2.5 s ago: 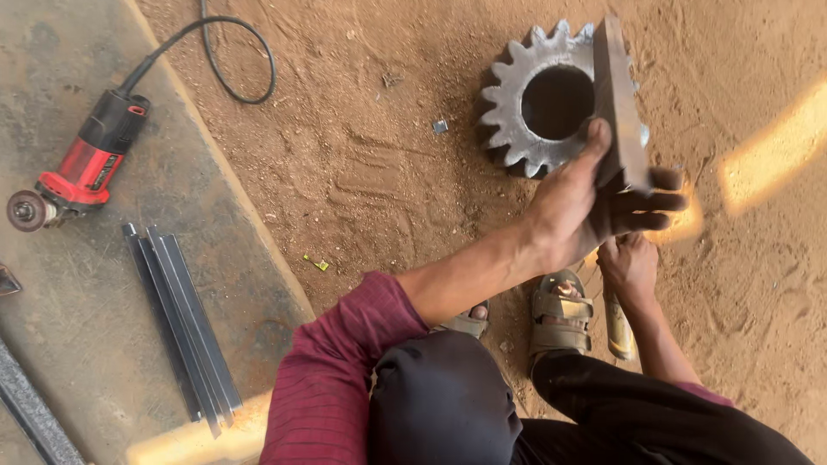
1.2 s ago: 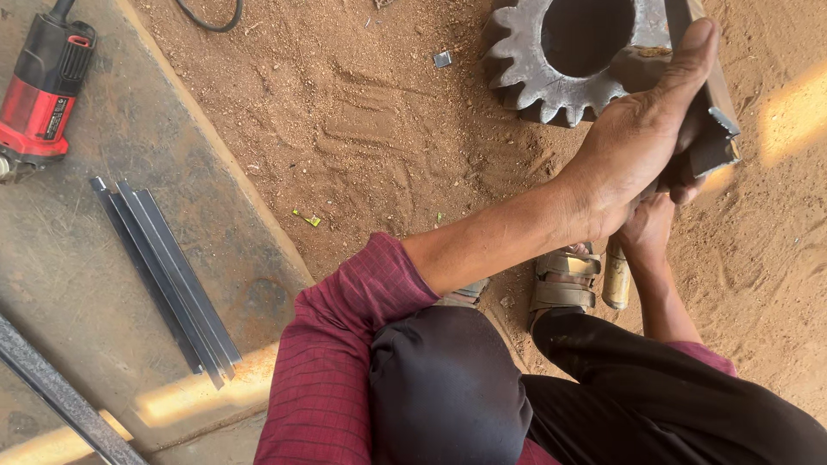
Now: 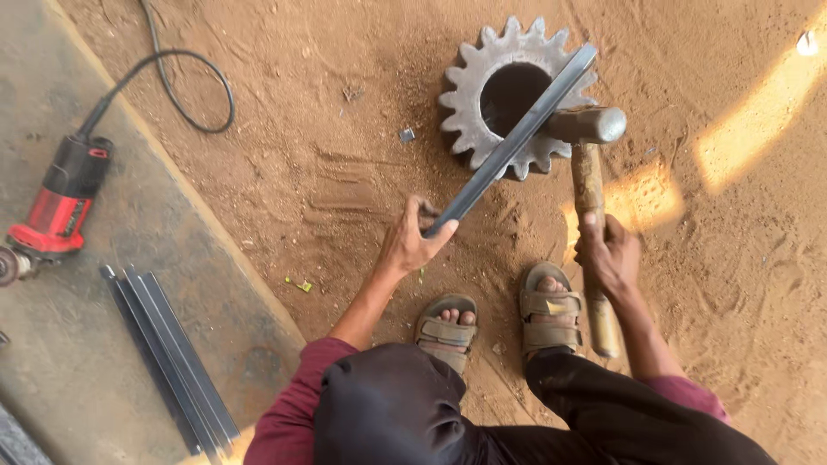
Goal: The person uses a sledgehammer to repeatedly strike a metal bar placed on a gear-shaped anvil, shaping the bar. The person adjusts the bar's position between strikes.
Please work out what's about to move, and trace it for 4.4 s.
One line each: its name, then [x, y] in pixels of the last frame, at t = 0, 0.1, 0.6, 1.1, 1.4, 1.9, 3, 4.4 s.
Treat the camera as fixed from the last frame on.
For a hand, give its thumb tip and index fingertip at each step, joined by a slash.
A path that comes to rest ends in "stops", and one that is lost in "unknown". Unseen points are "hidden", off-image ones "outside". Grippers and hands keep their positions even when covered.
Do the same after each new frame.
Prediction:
steel angle bar: [512, 142] [508, 148] [515, 137] [498, 160] [468, 193] [410, 96] [603, 121] [541, 111]
wooden-handled sledgehammer: [589, 207] [600, 206] [624, 189] [635, 187] [617, 217] [611, 212] [611, 227] [755, 259]
left hand: [453, 226]/[429, 214] [459, 208]/[438, 190] [464, 211]/[453, 229] [454, 223]/[444, 237] [430, 247]/[424, 239] [446, 144]/[441, 133] [580, 118]/[635, 120] [493, 193]/[471, 199]
right hand: [587, 213]/[587, 233] [601, 218]/[597, 235] [625, 215]/[620, 229] [633, 214]/[629, 224] [613, 219]/[615, 239] [603, 220]/[610, 241] [604, 221]/[612, 244] [678, 229]/[649, 222]

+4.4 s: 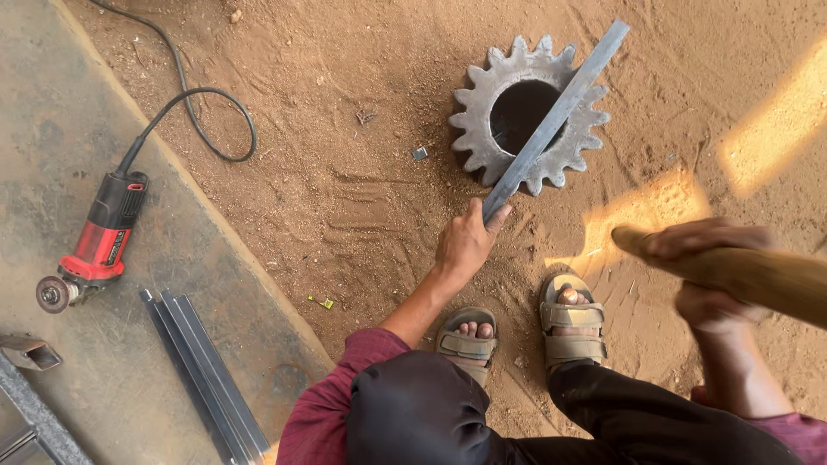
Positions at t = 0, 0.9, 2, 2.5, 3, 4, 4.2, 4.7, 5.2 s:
steel angle bar: [549, 127] [582, 156] [593, 175] [533, 145] [550, 120] [517, 185] [517, 192] [525, 198] [532, 189]
wooden-handled sledgehammer: [775, 280] [608, 258] [606, 281] [605, 231] [756, 261] [661, 207] [677, 217] [629, 226] [625, 230]
left hand: [504, 211]/[483, 216] [565, 165]/[635, 178] [545, 153]/[622, 175] [533, 194]/[528, 223] [523, 192]/[501, 215] [481, 268]/[466, 289] [479, 270]/[464, 290] [497, 260]/[504, 295] [500, 225]/[532, 280]
right hand: [692, 251]/[663, 240] [591, 254]/[612, 231] [581, 253]/[601, 222] [602, 246]/[602, 265] [694, 273]/[673, 255] [658, 246]/[649, 259] [659, 247]/[653, 254] [620, 242]/[640, 263] [617, 243]/[636, 271]

